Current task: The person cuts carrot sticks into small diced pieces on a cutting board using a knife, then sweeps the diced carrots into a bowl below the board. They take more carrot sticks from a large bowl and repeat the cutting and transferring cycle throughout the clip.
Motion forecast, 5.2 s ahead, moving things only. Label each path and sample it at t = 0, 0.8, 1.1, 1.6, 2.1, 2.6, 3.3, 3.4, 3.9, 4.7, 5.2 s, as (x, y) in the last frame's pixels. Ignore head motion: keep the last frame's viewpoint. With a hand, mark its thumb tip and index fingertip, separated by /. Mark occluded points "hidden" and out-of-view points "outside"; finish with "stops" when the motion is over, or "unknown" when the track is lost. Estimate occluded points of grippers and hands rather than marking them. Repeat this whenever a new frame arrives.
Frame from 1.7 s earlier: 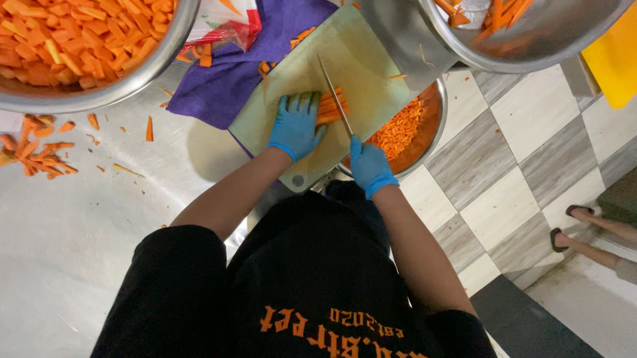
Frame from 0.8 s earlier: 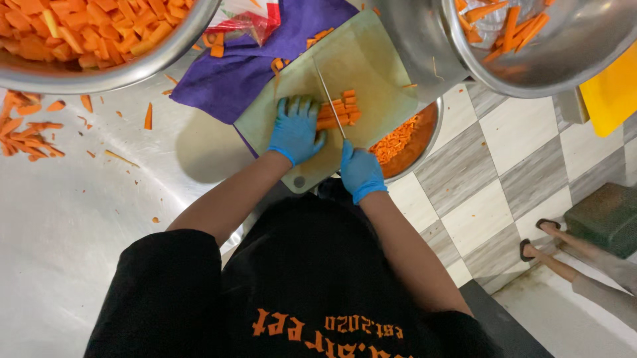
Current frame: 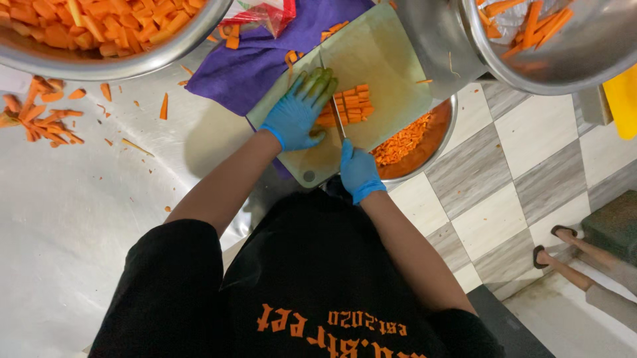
kitchen knife: (335, 111) (415, 206) (416, 243) (413, 247) (415, 241) (409, 252) (437, 212) (425, 187) (427, 239) (397, 270) (419, 266)
small bundle of cut carrot sticks: (344, 106) (386, 120) hidden hidden hidden hidden hidden hidden hidden hidden hidden
handful of carrot sticks: hidden hidden hidden hidden hidden (538, 15) (313, 71) (299, 75) (295, 79) (286, 88) (286, 88)
left hand: (322, 136)/(332, 81) (373, 141)/(408, 100) (476, 173)/(507, 166) (436, 1)/outside (544, 33)/outside (523, 34)/outside (321, 99)/(295, 56) (311, 106)/(278, 59) (491, 16)/outside outside outside
right hand: (345, 138)/(348, 154) (417, 221)/(395, 230) (414, 257)/(393, 260) (407, 257)/(387, 263) (408, 253)/(388, 259) (401, 262)/(379, 265) (429, 230)/(413, 237) (419, 212)/(408, 223) (415, 257)/(398, 261) (385, 278)/(368, 281) (407, 277)/(388, 280)

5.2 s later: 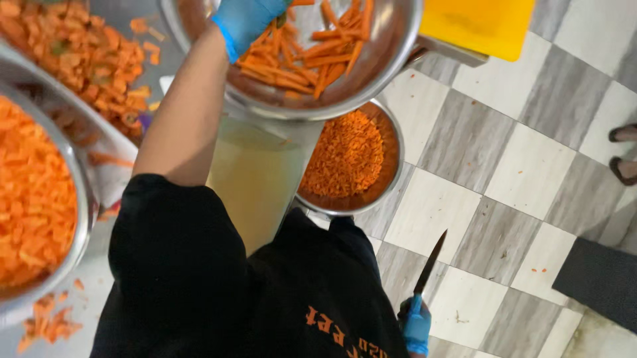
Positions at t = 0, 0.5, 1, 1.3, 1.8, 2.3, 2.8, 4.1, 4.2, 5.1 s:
kitchen knife: (425, 274) (383, 205) (303, 195) (295, 190) (290, 179) (293, 189) (281, 197) (305, 190) (296, 194) (290, 187)
handful of carrot sticks: (274, 12) (190, 195) (167, 233) (167, 233) (167, 233) (167, 233) (167, 233) hidden hidden hidden
left hand: outside/(292, 5) (206, 197)/(194, 186) (226, 197)/(216, 186) (250, 184)/(243, 175) (265, 167)/(247, 167) (255, 187)/(249, 188) (231, 204)/(212, 196) (201, 198)/(185, 196) (200, 199)/(193, 197) (251, 198)/(246, 197)
right hand: (418, 292)/(404, 305) (388, 227)/(383, 241) (319, 215)/(325, 220) (313, 210)/(318, 211) (311, 198)/(317, 199) (315, 205)/(320, 210) (304, 210)/(312, 211) (326, 207)/(329, 215) (319, 210)/(324, 217) (312, 205)/(314, 213)

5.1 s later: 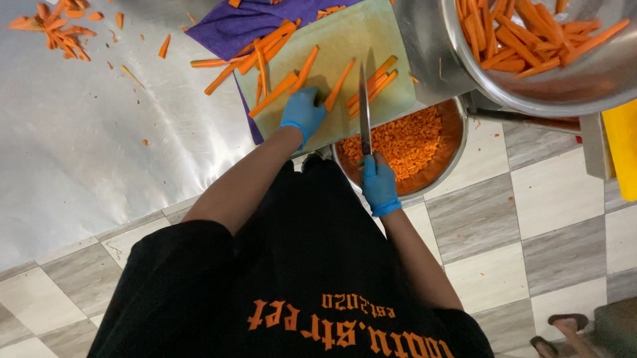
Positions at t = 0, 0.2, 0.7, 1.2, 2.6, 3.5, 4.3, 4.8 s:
kitchen knife: (365, 124) (382, 123) (388, 123) (365, 118) (339, 123) (328, 115) (332, 121) (328, 140)
left hand: (326, 102)/(321, 96) (346, 98)/(340, 83) (294, 87)/(286, 71) (304, 84)/(295, 74) (333, 130)/(338, 75) (313, 101)/(310, 97) (318, 115)/(322, 66) (300, 47)/(288, 30)
right hand: (368, 156)/(361, 164) (382, 157)/(373, 164) (387, 158)/(379, 164) (371, 152)/(364, 160) (349, 147)/(353, 161) (341, 145)/(343, 153) (340, 145)/(346, 150) (343, 163)/(346, 170)

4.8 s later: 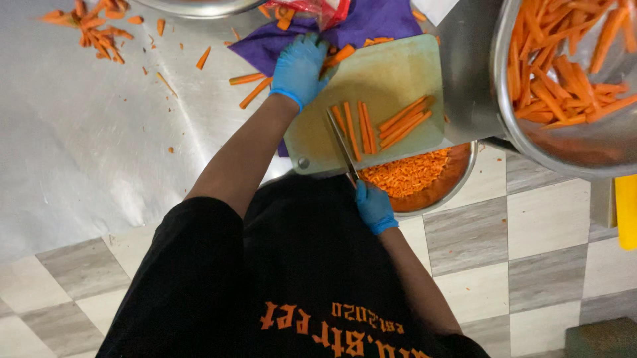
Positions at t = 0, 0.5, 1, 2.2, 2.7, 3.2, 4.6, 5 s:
kitchen knife: (346, 157) (355, 143) (352, 135) (337, 151) (357, 133) (358, 130) (339, 151) (404, 143)
left hand: (336, 69)/(325, 51) (346, 89)/(340, 83) (341, 127)/(336, 125) (294, 79)/(293, 60) (294, 66)/(292, 55) (346, 132)/(337, 126) (303, 82)/(301, 68) (333, 131)/(321, 117)
right hand: (359, 182)/(360, 187) (362, 171)/(358, 179) (358, 167)/(357, 168) (354, 175)/(354, 185) (365, 163)/(363, 166) (361, 163)/(361, 166) (356, 178)/(356, 184) (403, 176)/(391, 191)

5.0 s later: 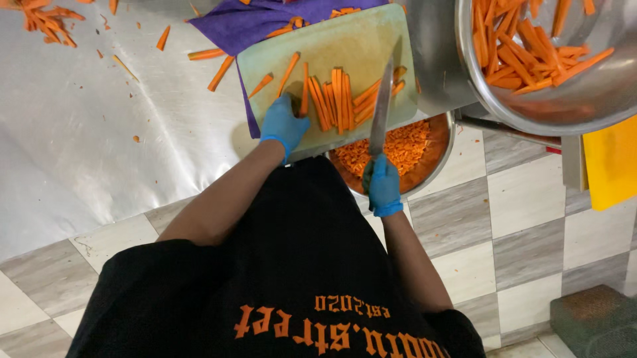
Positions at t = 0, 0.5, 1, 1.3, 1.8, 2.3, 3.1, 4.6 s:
kitchen knife: (380, 121) (408, 122) (402, 122) (405, 116) (404, 106) (410, 110) (421, 136) (410, 89)
large bundle of thin carrot strips: (346, 99) (346, 97) (336, 86) (348, 83) (350, 87) (371, 80) (366, 85) (379, 92)
left hand: (308, 113)/(295, 99) (356, 116)/(316, 82) (332, 109)/(320, 67) (330, 104)/(329, 57) (315, 100)/(314, 61) (348, 89)/(355, 46) (399, 77)/(393, 66) (369, 126)/(371, 58)
right hand: (381, 155)/(371, 171) (405, 149)/(392, 163) (403, 148)/(393, 159) (408, 142)/(403, 152) (407, 131)/(406, 138) (413, 135)/(410, 142) (416, 164)/(405, 175) (413, 111)/(408, 120)

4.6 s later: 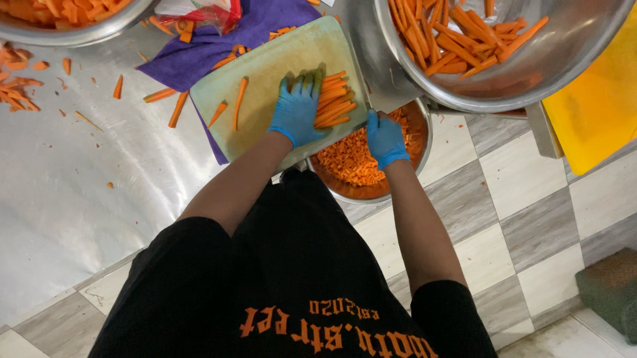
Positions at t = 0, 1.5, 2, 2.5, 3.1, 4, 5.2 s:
kitchen knife: (364, 92) (342, 108) (335, 105) (331, 112) (323, 112) (312, 111) (360, 199)
large bundle of thin carrot strips: (328, 100) (330, 103) (327, 102) (320, 102) (320, 102) (320, 102) (355, 127)
left hand: (330, 133)/(317, 70) (345, 140)/(325, 92) (338, 139)/(314, 79) (325, 138)/(328, 78) (308, 140)/(311, 66) (297, 137)/(291, 60) (330, 154)/(375, 114)
right hand: (371, 112)/(370, 120) (351, 136)/(356, 153) (345, 131)/(347, 144) (336, 134)/(343, 148) (334, 134)/(338, 149) (324, 134)/(331, 148) (361, 221)/(347, 234)

